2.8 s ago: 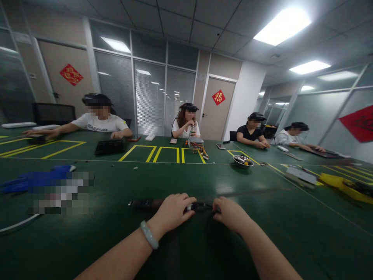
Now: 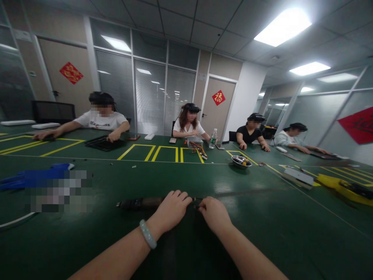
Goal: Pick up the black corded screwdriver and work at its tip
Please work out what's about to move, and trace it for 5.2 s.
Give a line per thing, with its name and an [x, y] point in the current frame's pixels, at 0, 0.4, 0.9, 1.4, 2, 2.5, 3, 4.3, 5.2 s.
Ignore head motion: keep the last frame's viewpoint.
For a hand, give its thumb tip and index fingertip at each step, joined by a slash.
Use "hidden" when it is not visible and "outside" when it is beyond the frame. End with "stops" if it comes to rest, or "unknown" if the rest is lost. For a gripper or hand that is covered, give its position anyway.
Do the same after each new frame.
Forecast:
black corded electric screwdriver: [154, 204] [155, 205] [155, 205] [155, 204] [155, 204] [153, 204] [152, 204] [245, 201] [250, 200]
left hand: [186, 206]/[192, 203] [188, 208]/[190, 206] [187, 209]/[189, 206] [187, 209]/[189, 206] [189, 208]/[189, 206] [188, 207]/[188, 206] [186, 208]/[193, 199] [180, 212]/[183, 194] [186, 207]/[182, 191]
right hand: [202, 208]/[200, 209] [201, 208]/[200, 210] [200, 208]/[199, 209] [197, 207]/[196, 208] [196, 205]/[195, 208] [195, 205]/[194, 208] [194, 203]/[192, 204] [157, 232]/[158, 201] [271, 196]/[271, 205]

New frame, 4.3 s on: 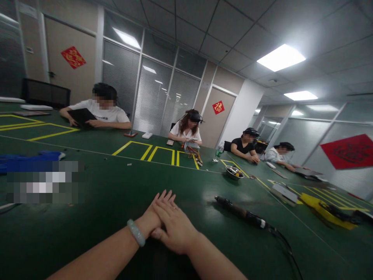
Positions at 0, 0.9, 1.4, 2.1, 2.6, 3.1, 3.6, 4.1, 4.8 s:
black corded electric screwdriver: [240, 212] [241, 212] [234, 209] [160, 207] [157, 206] [148, 205] stops
left hand: [173, 217]/[177, 199] [181, 213]/[177, 196] [182, 212]/[182, 189] [184, 218]/[194, 197] [186, 217]/[192, 205] [176, 214]/[183, 203] [182, 213]/[184, 208] [183, 213]/[184, 211] [183, 214]/[182, 213]
right hand: [152, 236]/[155, 204] [261, 210]/[260, 219] [252, 205]/[246, 212] [185, 210]/[192, 195] [211, 228]/[209, 227] [206, 203]/[203, 203] [198, 210]/[195, 210] [194, 214]/[192, 214] [191, 216]/[191, 216]

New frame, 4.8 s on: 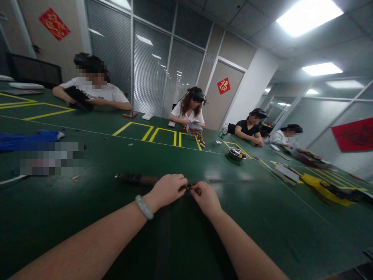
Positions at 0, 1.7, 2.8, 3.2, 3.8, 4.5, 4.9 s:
black corded electric screwdriver: [150, 181] [192, 182] [249, 189] [249, 189] [247, 188] [187, 183] [184, 185]
left hand: [185, 189]/[184, 188] [182, 193]/[189, 172] [178, 194]/[181, 178] [183, 190]/[182, 175] [184, 190]/[182, 174] [192, 197]/[197, 175] [186, 190]/[191, 180]
right hand: [193, 191]/[192, 191] [227, 186]/[225, 187] [162, 203]/[161, 179] [235, 180]/[242, 174] [246, 184]/[250, 185] [190, 191]/[196, 172] [210, 195]/[209, 189]

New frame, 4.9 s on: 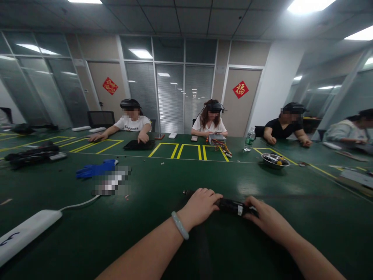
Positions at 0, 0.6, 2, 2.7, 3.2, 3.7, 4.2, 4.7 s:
black corded electric screwdriver: [217, 203] [203, 205] [201, 201] [199, 202] stops
left hand: [220, 208]/[223, 197] [209, 216]/[218, 197] [230, 217]/[231, 210] [230, 217]/[230, 214] stops
right hand: [248, 214]/[246, 207] [238, 215]/[234, 213] [263, 240]/[256, 226] [261, 241]/[258, 238] [258, 242]/[256, 243] [241, 215]/[241, 216] [242, 216]/[242, 217] [240, 216]/[239, 219]

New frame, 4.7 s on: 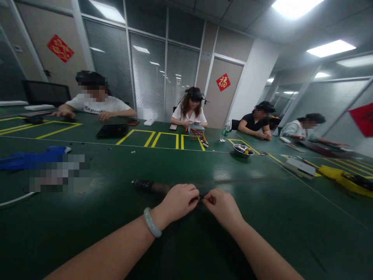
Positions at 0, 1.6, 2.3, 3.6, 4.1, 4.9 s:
black corded electric screwdriver: [164, 190] [196, 187] hidden [261, 187] [230, 180] [170, 184]
left hand: [198, 201]/[197, 199] [193, 205]/[200, 183] [191, 195]/[189, 180] unknown
right hand: [207, 200]/[207, 202] [228, 187]/[228, 189] unknown

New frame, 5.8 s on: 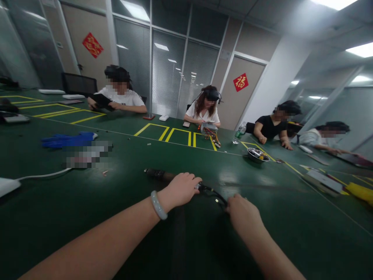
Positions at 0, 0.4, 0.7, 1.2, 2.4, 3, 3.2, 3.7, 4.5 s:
black corded electric screwdriver: [172, 179] [173, 179] [176, 180] [175, 180] [176, 179] [192, 184] [251, 193] [275, 200] [279, 201]
left hand: [200, 192]/[203, 181] [200, 192]/[204, 181] [204, 192]/[206, 190] [204, 191]/[205, 189] [206, 191]/[206, 190] [201, 196]/[210, 176] [202, 193]/[201, 172] [198, 187]/[193, 173] [194, 191]/[194, 176]
right hand: [231, 206]/[230, 208] [224, 185]/[222, 185] [217, 190]/[215, 188] [215, 192]/[212, 191] [211, 192]/[208, 191] [228, 192]/[225, 191] [288, 212]/[285, 213] [296, 212]/[302, 204] [176, 210]/[175, 183]

